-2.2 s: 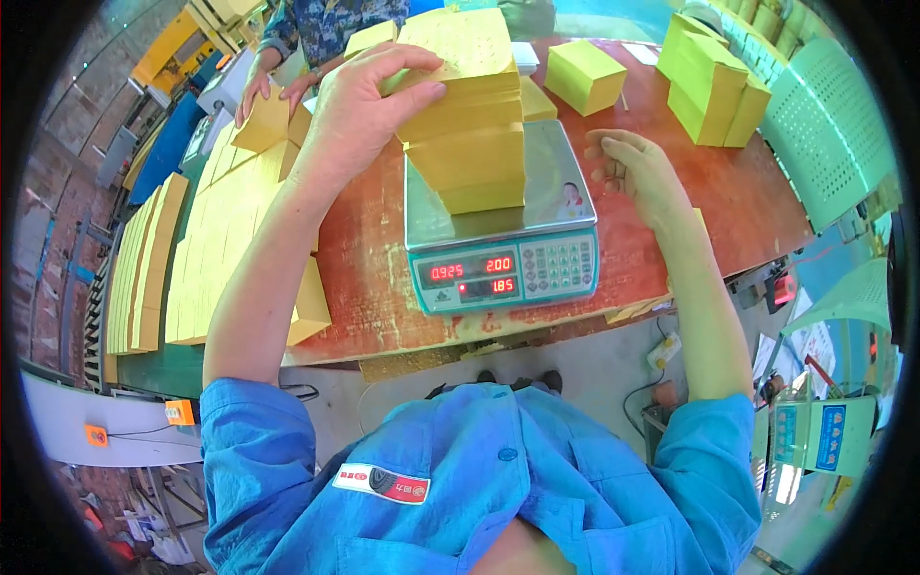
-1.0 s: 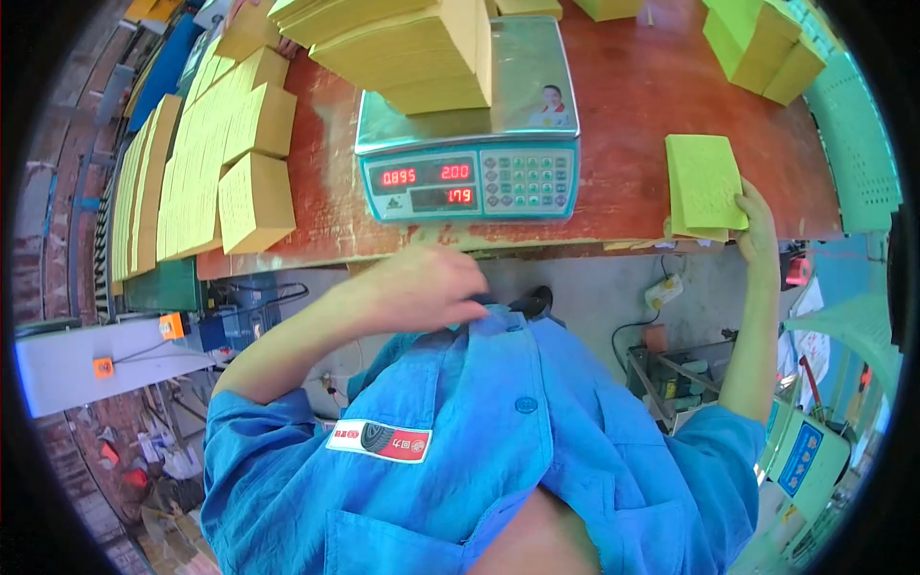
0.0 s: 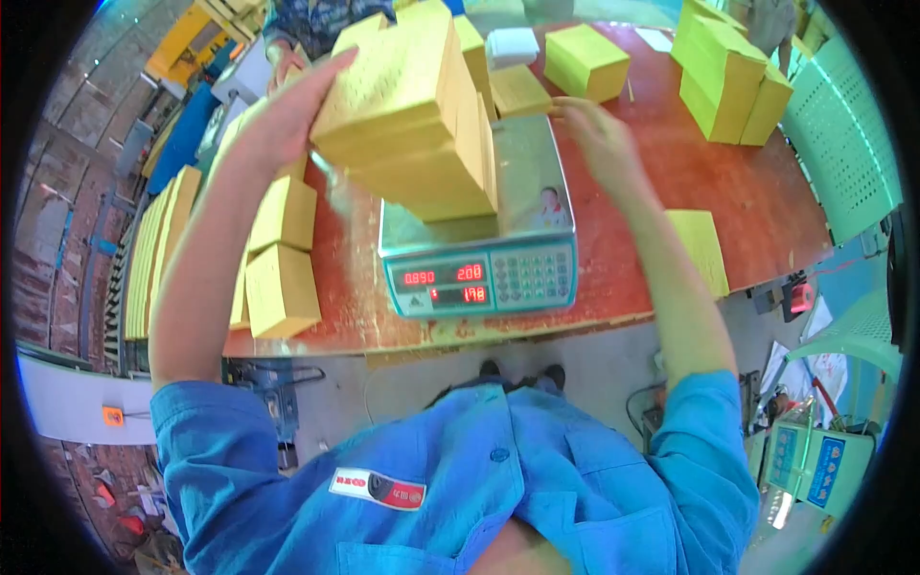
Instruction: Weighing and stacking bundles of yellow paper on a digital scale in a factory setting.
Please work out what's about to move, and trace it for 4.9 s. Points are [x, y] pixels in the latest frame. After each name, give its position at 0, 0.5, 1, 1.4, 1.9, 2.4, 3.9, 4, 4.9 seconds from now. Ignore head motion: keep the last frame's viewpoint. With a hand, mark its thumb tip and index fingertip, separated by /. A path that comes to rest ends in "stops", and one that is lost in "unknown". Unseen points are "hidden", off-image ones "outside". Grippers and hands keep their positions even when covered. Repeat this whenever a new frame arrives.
tall uneven stack of yellow paper: [413, 122] [403, 152] [441, 183] [649, 152] [649, 147] [662, 136] [658, 137] [658, 133] [740, 154]
left hand: [348, 56]/[371, 67] [352, 110]/[385, 128] [359, 122]/[386, 130] [584, 132]/[602, 138] [600, 141]/[595, 130] [590, 112]/[602, 122] [599, 142]/[599, 134] [602, 129]/[604, 124] [739, 112]/[736, 103]
right hand: [566, 115]/[559, 106] [533, 197]/[528, 186] [524, 249]/[494, 251] [739, 175]/[723, 180] [706, 145]/[707, 165] [707, 127]/[699, 118] [695, 165]/[699, 147] [695, 157]/[697, 141] [767, 183]/[750, 183]

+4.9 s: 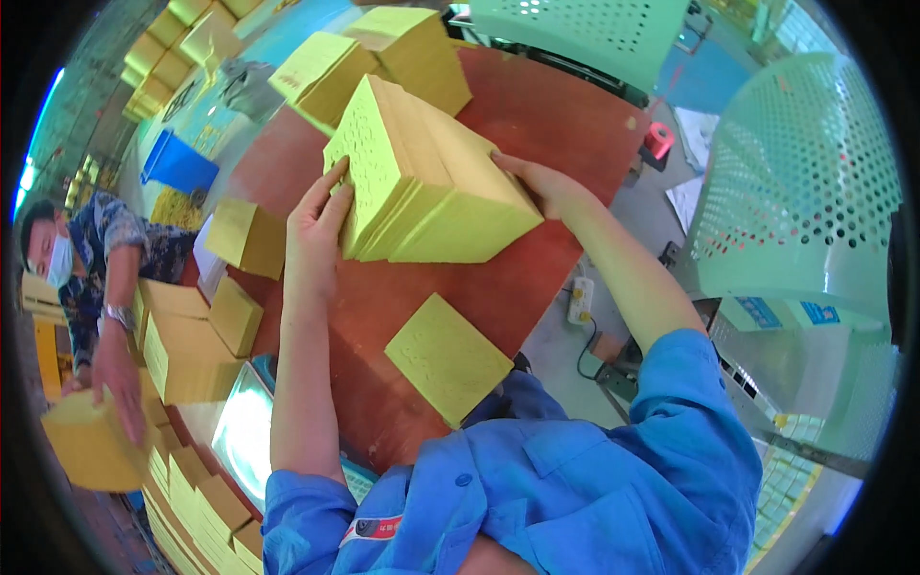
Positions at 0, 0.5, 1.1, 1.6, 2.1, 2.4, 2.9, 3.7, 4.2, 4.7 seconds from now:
tall uneven stack of yellow paper: [424, 180] [484, 146] [516, 143] [518, 96] [515, 52] [514, 51] [503, 47] [499, 36] [499, 24] [488, 25]
left hand: [346, 188]/[348, 163] [420, 131]/[414, 114] [478, 69]/[457, 71] [444, 42]/[432, 55] [502, 138]/[467, 119] [464, 83]/[468, 60] [430, 91]/[432, 79] [440, 106]/[444, 95] [439, 358]/[429, 347] [336, 530]/[332, 527]
right hand: [492, 156]/[476, 174] [547, 142]/[545, 148] [505, 260]/[527, 254] [517, 182]/[534, 182] [520, 127]/[537, 125] [520, 127]/[537, 127] [521, 115]/[538, 113] [509, 99]/[527, 97] [520, 69]/[529, 67] [443, 152]/[434, 147]

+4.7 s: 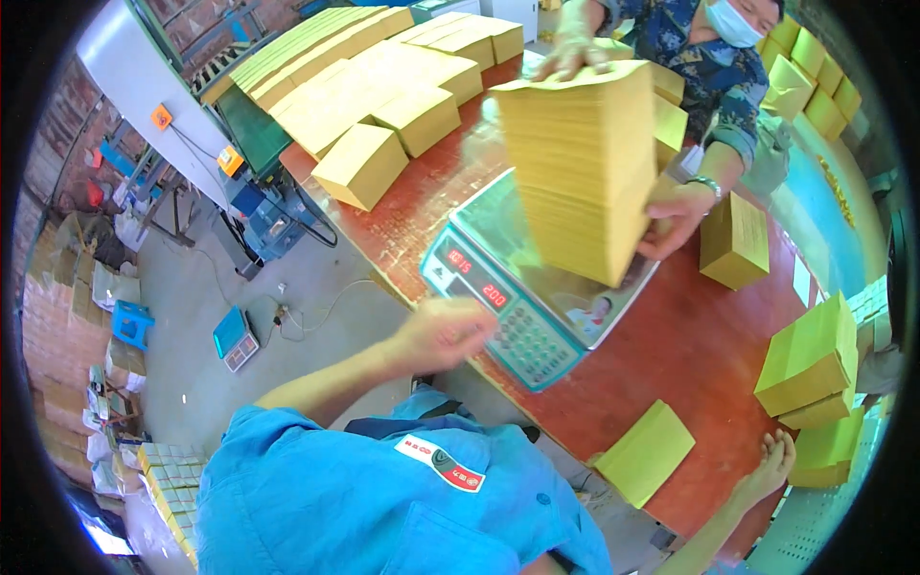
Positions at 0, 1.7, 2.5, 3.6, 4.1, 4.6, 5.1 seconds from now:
tall embossed stack of yellow paper: hidden [550, 112] [487, 118] [381, 209] [417, 148] [559, 175] [543, 216]
left hand: [478, 330]/[483, 326] [551, 78]/[552, 92] [476, 83]/[482, 97] [340, 172]/[364, 178] [343, 114]/[373, 99] [565, 108]/[575, 126] [422, 79]/[444, 60]
right hand: [780, 446]/[782, 437] [564, 153]/[558, 152] [541, 104]/[534, 117] [392, 281]/[387, 272] [447, 218]/[453, 218] [614, 260]/[606, 261] [584, 409]/[583, 393]

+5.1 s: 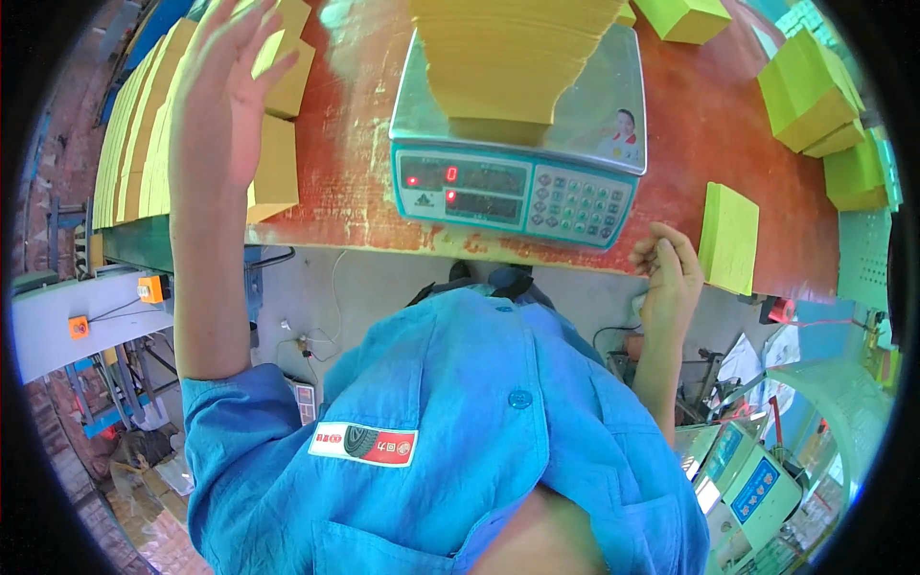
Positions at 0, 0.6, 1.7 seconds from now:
left hand: [238, 15]/outside [216, 103]/[246, 71] [669, 283]/[681, 278]
right hand: [663, 240]/[652, 224] [594, 267]/[584, 251] [697, 318]/[693, 306]

